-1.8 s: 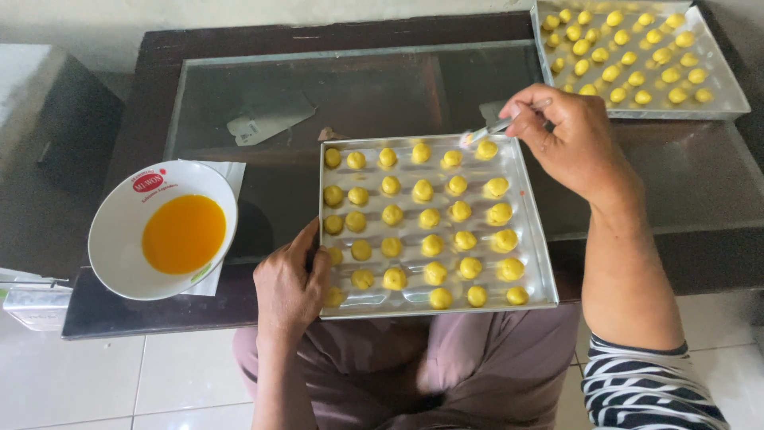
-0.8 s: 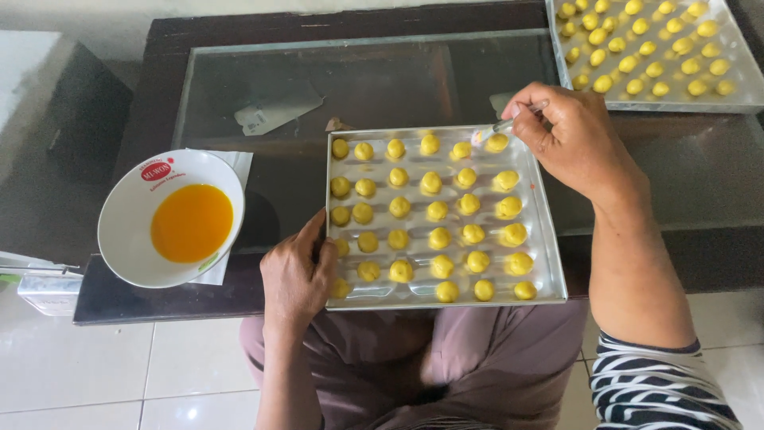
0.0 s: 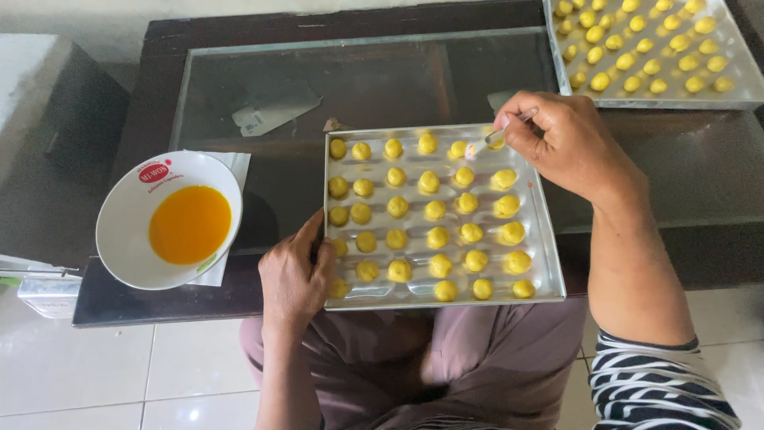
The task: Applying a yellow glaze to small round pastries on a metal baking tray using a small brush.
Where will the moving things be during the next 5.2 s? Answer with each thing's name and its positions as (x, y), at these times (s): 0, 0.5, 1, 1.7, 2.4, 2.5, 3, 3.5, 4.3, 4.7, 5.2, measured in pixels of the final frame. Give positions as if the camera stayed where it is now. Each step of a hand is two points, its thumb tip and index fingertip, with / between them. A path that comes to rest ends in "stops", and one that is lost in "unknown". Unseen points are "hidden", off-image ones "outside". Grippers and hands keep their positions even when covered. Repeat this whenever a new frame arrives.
small pastry brush with clear handle: (500, 133) (496, 144) (506, 146) (499, 170) (505, 171) (506, 163) (506, 190) (496, 197) (501, 219) (502, 217) (502, 250)
right hand: (508, 121)/(502, 126) (501, 128)/(500, 136) (512, 125)/(507, 136) (504, 154)/(501, 167) (507, 153)/(506, 165) (511, 145)/(506, 154) (503, 177)/(498, 185) (496, 182)/(492, 194) (501, 211)/(493, 217) (504, 209)/(495, 214) (506, 246)/(490, 248)

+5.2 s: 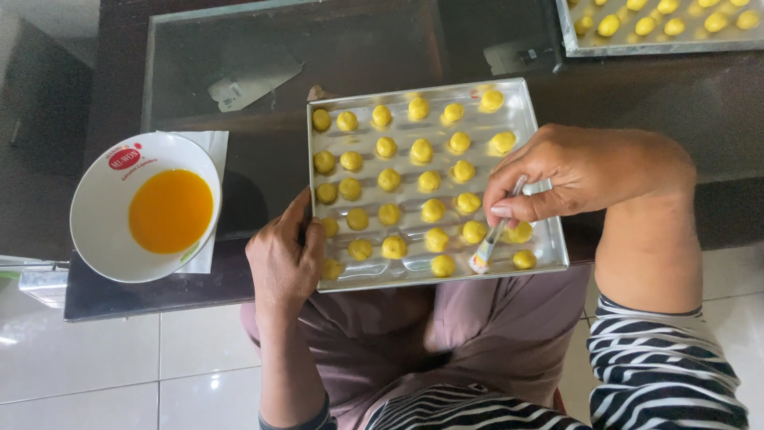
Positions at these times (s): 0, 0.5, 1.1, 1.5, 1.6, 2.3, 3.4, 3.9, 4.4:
small pastry brush with clear handle: (500, 222) (473, 221) (464, 205) (470, 208) (474, 202) (464, 178) (463, 151) (462, 156) (471, 148)
right hand: (504, 219)/(488, 221) (485, 220)/(463, 221) (475, 198)/(458, 198) (476, 199)/(460, 198) (481, 196)/(465, 196) (470, 172)/(459, 172) (473, 141)/(461, 142) (465, 145)/(460, 148) (470, 138)/(468, 138)

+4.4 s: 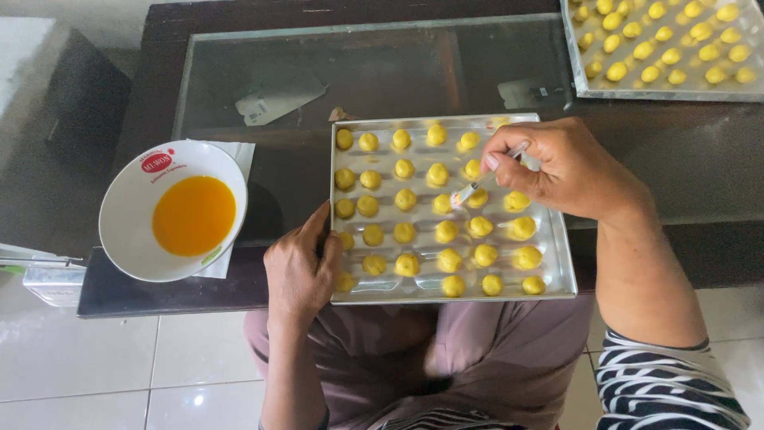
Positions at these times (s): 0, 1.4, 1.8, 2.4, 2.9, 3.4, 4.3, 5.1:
small pastry brush with clear handle: (489, 173) (484, 114) (478, 115) (487, 110) (441, 130) (451, 122) (448, 127) (457, 148)
right hand: (490, 164)/(487, 164) (493, 102)/(488, 111) (493, 98)/(484, 110) (496, 92)/(492, 105) (455, 122)/(445, 125) (465, 111)/(454, 115) (455, 116)/(448, 123) (466, 130)/(462, 149)

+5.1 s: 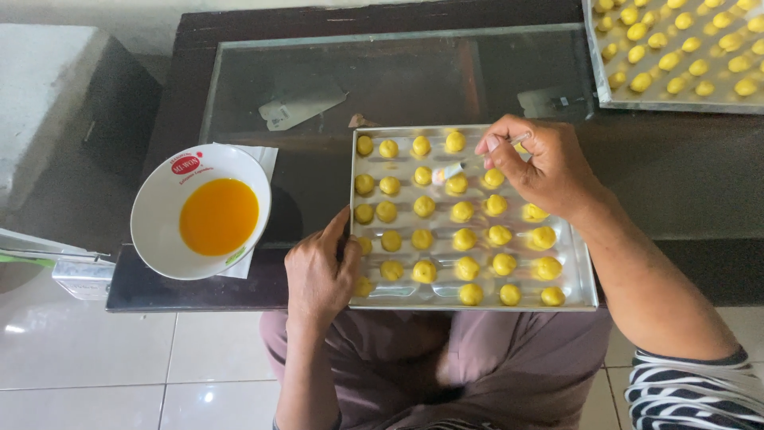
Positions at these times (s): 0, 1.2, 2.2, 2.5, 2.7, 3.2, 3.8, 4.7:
small pastry brush with clear handle: (480, 158) (464, 188) (465, 196) (462, 198) (469, 211) (461, 216) (462, 236) (440, 239)
right hand: (489, 141)/(484, 159) (471, 169)/(467, 188) (474, 179)/(469, 198) (473, 182)/(468, 201) (473, 189)/(476, 210) (465, 196)/(466, 217) (464, 219)/(463, 236) (447, 224)/(445, 239)

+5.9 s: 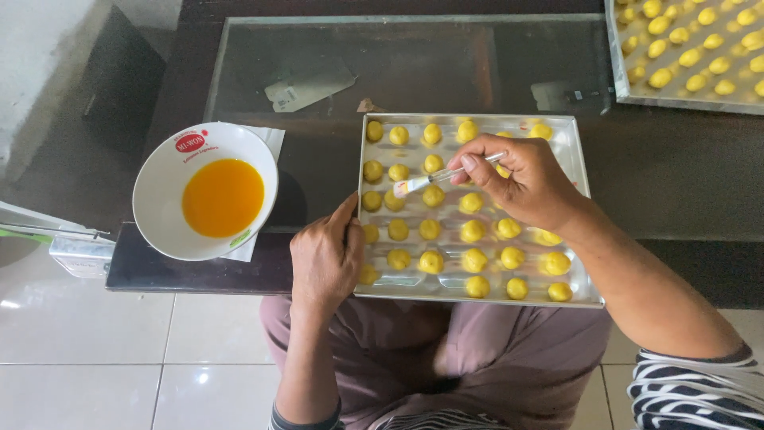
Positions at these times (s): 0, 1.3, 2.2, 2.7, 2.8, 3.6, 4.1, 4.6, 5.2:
small pastry brush with clear handle: (449, 173) (460, 150) (453, 118) (417, 127) (423, 123) (418, 148) (424, 145) (422, 175) (422, 200)
right hand: (463, 162)/(450, 170) (474, 135)/(463, 146) (469, 104)/(459, 109) (436, 125)/(422, 121) (442, 118)/(429, 114) (438, 140)/(422, 140) (441, 135)/(428, 137) (433, 165)/(422, 172) (430, 192)/(419, 199)

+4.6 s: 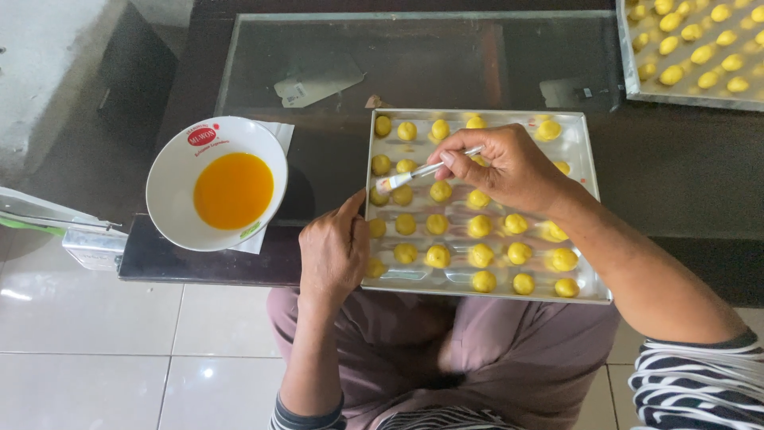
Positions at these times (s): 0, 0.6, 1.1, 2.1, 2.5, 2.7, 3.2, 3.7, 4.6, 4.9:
small pastry brush with clear handle: (430, 168) (429, 194) (421, 241) (453, 215) (453, 196) (455, 195) (452, 170) (455, 146) (484, 115) (492, 116)
right hand: (441, 159)/(430, 166) (438, 186)/(427, 192) (431, 234)/(418, 239) (460, 199)/(456, 213) (463, 179)/(456, 195) (462, 179)/(457, 193) (466, 152)/(457, 167) (471, 132)/(463, 143) (499, 100)/(491, 109) (509, 97)/(500, 111)

